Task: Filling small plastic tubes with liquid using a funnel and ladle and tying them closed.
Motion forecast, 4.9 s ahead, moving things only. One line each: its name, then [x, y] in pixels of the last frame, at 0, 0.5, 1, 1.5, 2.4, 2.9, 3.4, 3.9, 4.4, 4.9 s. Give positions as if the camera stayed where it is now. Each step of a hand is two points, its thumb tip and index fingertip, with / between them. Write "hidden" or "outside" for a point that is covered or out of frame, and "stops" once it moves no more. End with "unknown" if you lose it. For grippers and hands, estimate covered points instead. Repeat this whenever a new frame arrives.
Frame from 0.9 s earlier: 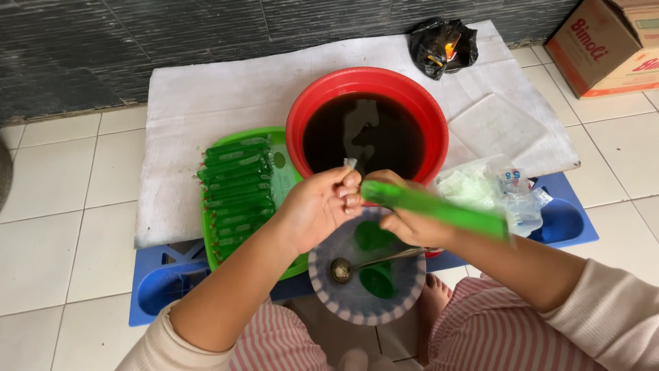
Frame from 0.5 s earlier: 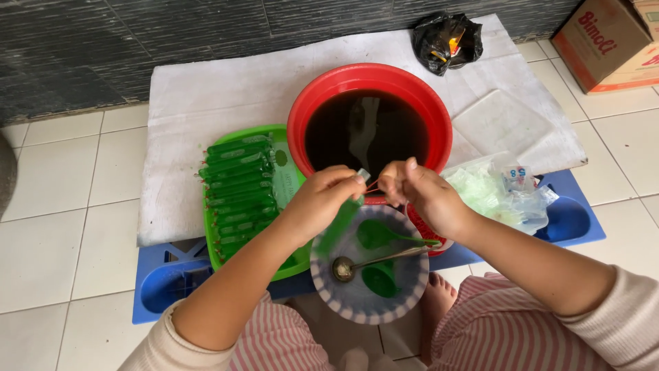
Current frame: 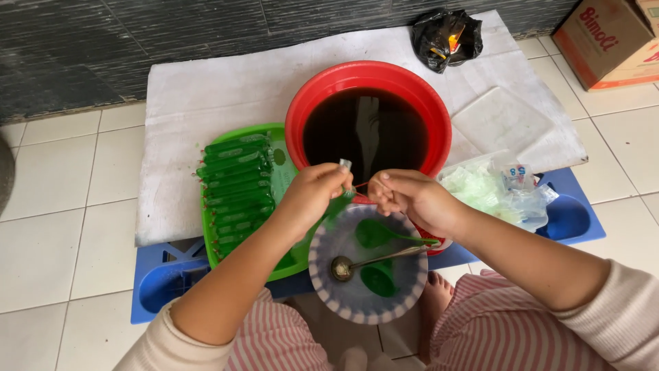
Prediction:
green liquid-filled plastic tube: [335, 209] [338, 206] [341, 202] [345, 199] [356, 223] [390, 227] [363, 223] [321, 188] [285, 202] [231, 180]
red rubber band: [360, 185] [363, 181] [366, 176] [368, 171] [368, 198] [367, 199] [365, 197] [350, 177] hidden hidden
left hand: [349, 169]/[351, 188] [380, 234]/[354, 234] [352, 193]/[358, 209] [338, 158]/[345, 175] [362, 181]/[371, 185] [359, 193]/[354, 194] [358, 193]/[353, 195] [344, 180]/[338, 178] [284, 185]/[280, 177] [204, 185]/[214, 194]
right hand: [381, 176]/[377, 194] [374, 194]/[378, 209] [374, 178]/[378, 197] [391, 143]/[400, 175] [364, 204]/[356, 184] [379, 202]/[380, 201] [372, 198]/[368, 194] [356, 177]/[353, 173] [294, 200]/[303, 165] [264, 182]/[254, 170]

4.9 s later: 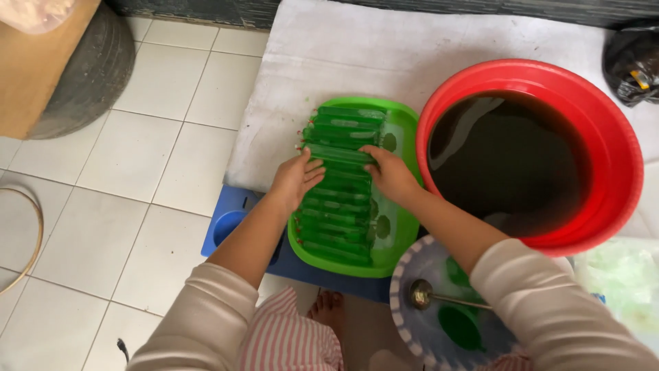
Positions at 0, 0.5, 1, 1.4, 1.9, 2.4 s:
green liquid-filled plastic tube: [338, 154] [336, 147] [340, 148] [361, 154] hidden hidden
left hand: [306, 147]/[308, 157] [311, 147]/[291, 134] [313, 149]/[296, 135] [337, 132]/[313, 101] [540, 275]/[544, 220] [563, 310]/[563, 307]
right hand: [367, 166]/[361, 149] [357, 163]/[356, 148] [361, 165]/[379, 139] [412, 191]/[402, 180] [618, 301]/[619, 283] [619, 283]/[615, 276]

